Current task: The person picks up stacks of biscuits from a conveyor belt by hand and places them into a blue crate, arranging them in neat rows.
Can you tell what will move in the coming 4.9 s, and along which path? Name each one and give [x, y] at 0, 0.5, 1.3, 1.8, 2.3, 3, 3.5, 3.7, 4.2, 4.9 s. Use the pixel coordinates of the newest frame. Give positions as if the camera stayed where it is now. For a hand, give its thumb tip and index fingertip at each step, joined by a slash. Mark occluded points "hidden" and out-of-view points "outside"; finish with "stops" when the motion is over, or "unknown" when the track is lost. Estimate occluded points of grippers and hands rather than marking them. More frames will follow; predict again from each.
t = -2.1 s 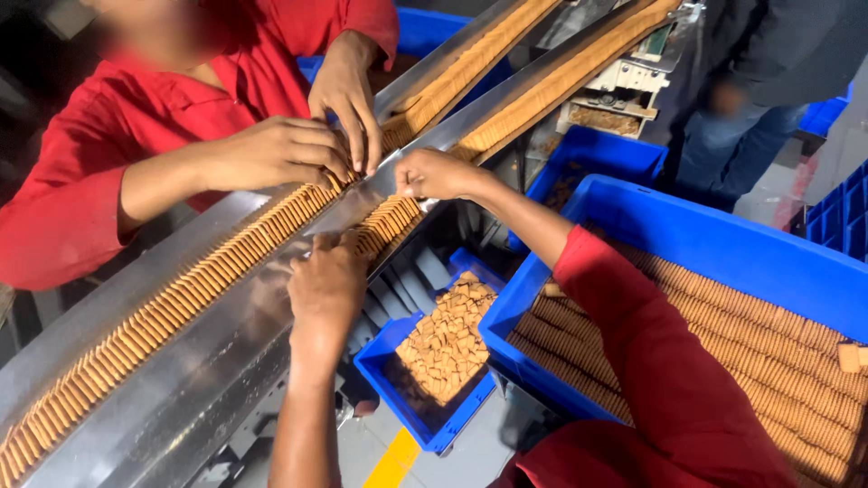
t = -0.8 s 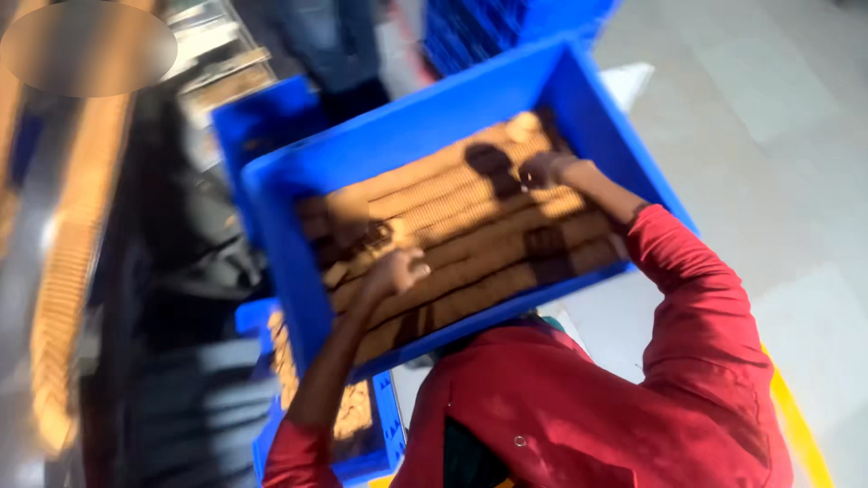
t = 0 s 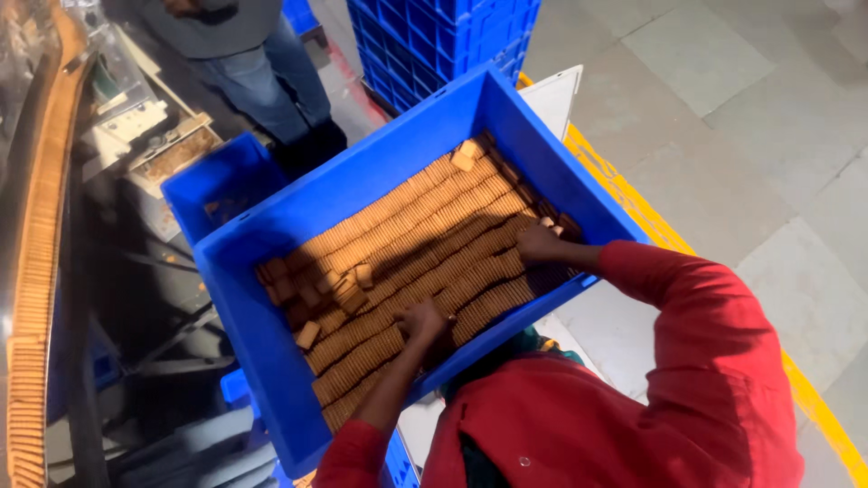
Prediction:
long biscuit stack: [479, 278] [482, 286] [482, 276] [468, 266] [474, 255] [196, 311] outside outside outside hidden
short biscuit stack: [355, 365] [355, 365] [355, 365] [355, 365] [355, 365] hidden hidden hidden hidden [360, 342]
left hand: [453, 317]/[427, 306] [450, 327]/[437, 308] [449, 311]/[438, 287] [440, 303]/[431, 270] [453, 294]/[438, 262] [156, 398]/[102, 362] outside outside outside [360, 357]/[350, 355]
right hand: [521, 256]/[526, 246] [525, 286]/[515, 255] [528, 287]/[511, 255] [518, 271]/[495, 245] [510, 258]/[490, 230] [297, 256]/[232, 227] outside outside [92, 236]/[92, 233] [365, 314]/[353, 307]

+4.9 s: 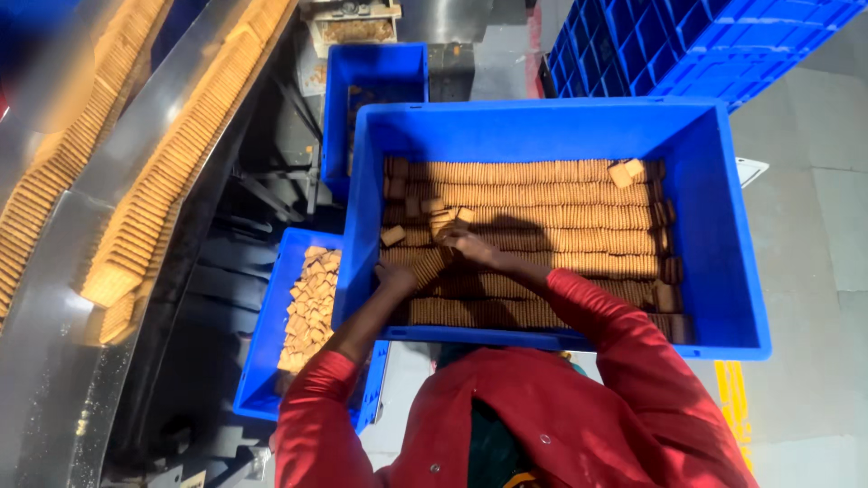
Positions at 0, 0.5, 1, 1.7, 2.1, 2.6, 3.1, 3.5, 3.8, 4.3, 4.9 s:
short biscuit stack: [425, 266] [428, 269] [406, 233] [31, 426] [98, 309] [105, 216] hidden hidden hidden hidden hidden
long biscuit stack: hidden hidden hidden hidden hidden hidden [607, 300] [607, 300] [572, 288] [578, 293] [576, 305]
left hand: [411, 279]/[402, 272] [429, 287]/[408, 266] [409, 245]/[379, 205] outside [83, 379]/[53, 392] [132, 266]/[6, 231] [428, 154]/[424, 109] [480, 290]/[477, 272] [496, 304]/[485, 290] [496, 297]/[488, 287] [512, 313]/[497, 294]
right hand: [441, 246]/[433, 234] [442, 282]/[430, 246] [417, 247]/[404, 206] [70, 308]/[48, 311] [164, 212]/[147, 219] [246, 85]/[236, 76] [777, 256]/[781, 243] [686, 269]/[678, 257] [625, 275]/[625, 272] [635, 269]/[634, 259] [621, 306]/[651, 292]

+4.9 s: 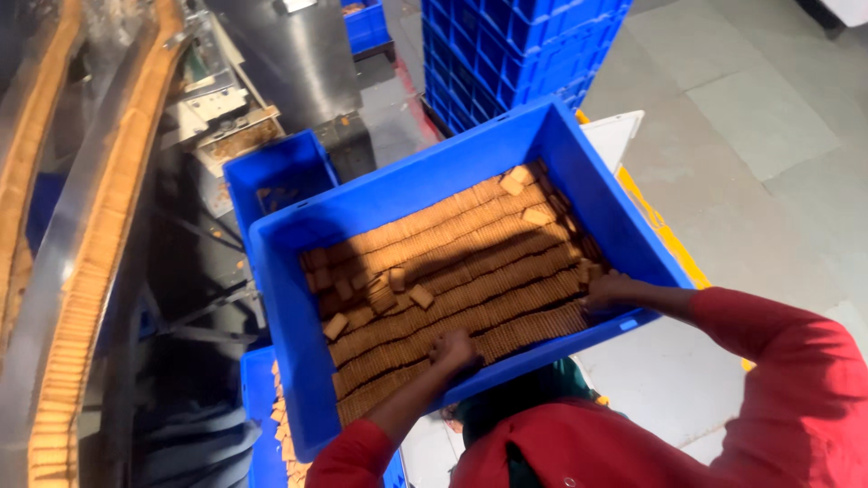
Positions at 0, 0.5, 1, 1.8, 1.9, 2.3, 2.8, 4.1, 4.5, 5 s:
long biscuit stack: [532, 329] [538, 334] [540, 337] [552, 340] [550, 337] [535, 330] [460, 289] outside outside outside
left hand: [484, 356]/[465, 344] [493, 355]/[479, 346] [500, 357]/[489, 346] [510, 352]/[496, 345] [511, 351]/[494, 343] [497, 340]/[484, 331] [432, 300]/[423, 296] outside outside outside
right hand: [579, 305]/[599, 280] [586, 316]/[604, 299] [581, 310]/[589, 285] [594, 323]/[588, 301] [592, 327]/[585, 306] [584, 312]/[571, 301] [500, 272]/[499, 258] [197, 342]/[130, 315] outside [83, 347]/[80, 344]

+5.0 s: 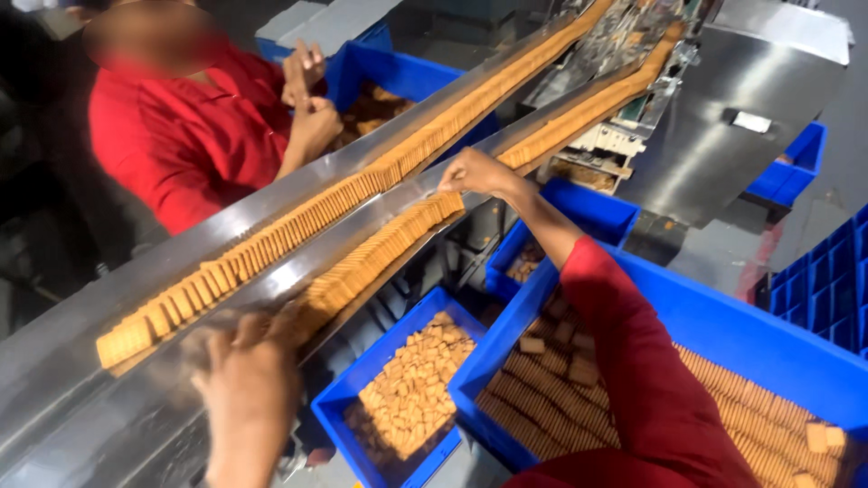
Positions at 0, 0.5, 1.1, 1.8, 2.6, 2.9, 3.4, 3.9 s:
long biscuit stack: [359, 267] [456, 221] hidden hidden hidden hidden hidden hidden
short biscuit stack: hidden hidden [545, 423] [537, 427] [575, 377] [509, 295] [319, 295] [429, 228]
left hand: [292, 347]/[290, 308] [487, 274]/[479, 231] [506, 404]/[505, 398] [515, 407]/[524, 401] [549, 385]/[561, 354] [466, 312]/[466, 273] [277, 344]/[264, 313] [394, 266]/[367, 225]
right hand: [445, 190]/[443, 187] [597, 178]/[595, 177] [576, 450]/[574, 442] [551, 443]/[552, 440] [582, 396]/[598, 367] [530, 309]/[529, 259] [359, 242]/[341, 232] [475, 184]/[474, 178]

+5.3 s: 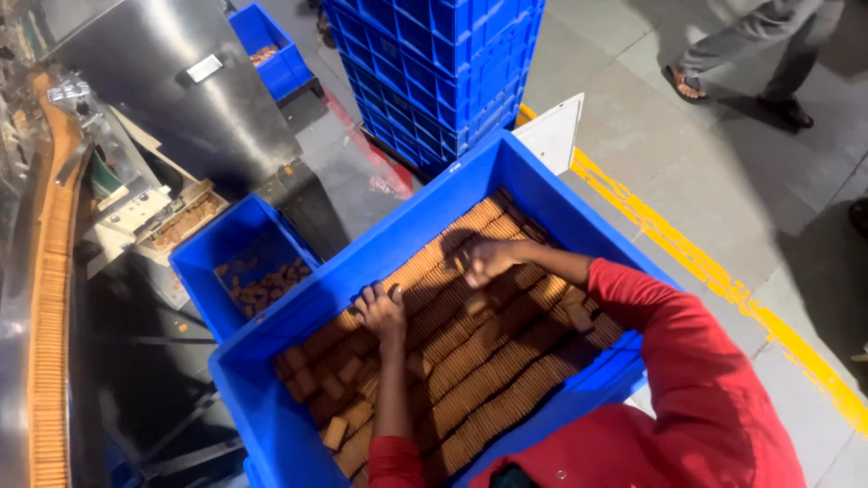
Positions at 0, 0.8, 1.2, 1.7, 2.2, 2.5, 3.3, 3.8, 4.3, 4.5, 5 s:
long biscuit stack: [441, 252] [431, 255] [432, 254] [430, 254] [436, 258] [434, 261] [437, 312] outside outside outside outside
left hand: [401, 285]/[378, 283] [407, 281]/[385, 283] [407, 288]/[385, 290] [402, 281]/[384, 278] [411, 285]/[392, 277] [403, 290]/[389, 278] [413, 346]/[398, 316] outside outside outside outside
right hand: [477, 265]/[478, 255] [467, 226]/[476, 203] [461, 233]/[463, 215] [461, 231]/[463, 216] [468, 244]/[465, 225] [466, 243]/[465, 223] [476, 312]/[464, 278] outside outside outside [277, 318]/[272, 320]

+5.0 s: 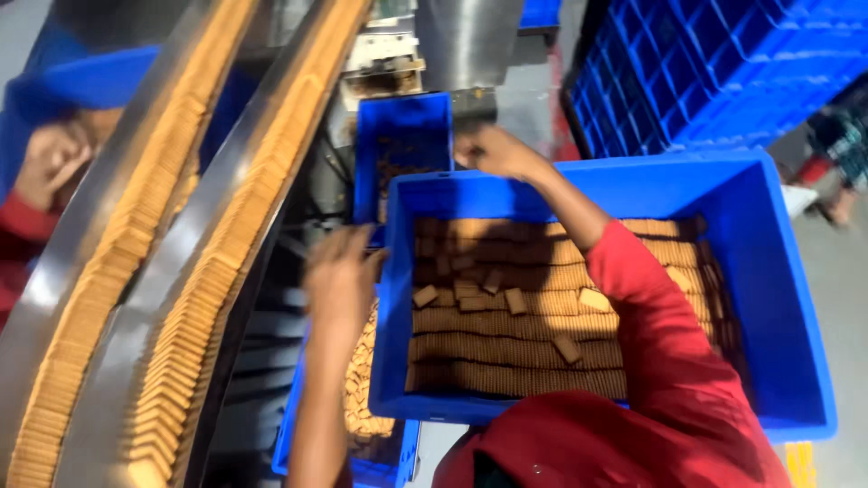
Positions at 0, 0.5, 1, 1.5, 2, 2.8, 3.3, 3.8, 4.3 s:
short biscuit stack: [464, 229] [479, 226] [482, 225] [467, 225] [483, 224] [473, 229] [475, 227] [481, 229] [491, 255]
left hand: [377, 258]/[361, 237] [435, 223]/[423, 220] [438, 215]/[436, 215] [519, 213]/[509, 214] [446, 223]/[424, 208] [455, 232]/[447, 212] [456, 228]/[448, 219] [453, 238]/[440, 222] [468, 274]/[460, 243]
right hand: [469, 165]/[463, 164] [523, 228]/[521, 219] [519, 218]/[517, 213] [532, 215]/[530, 212] [528, 219]/[530, 210] [513, 232]/[515, 212] [506, 232]/[517, 212] [524, 238]/[527, 215] [514, 271]/[527, 240]

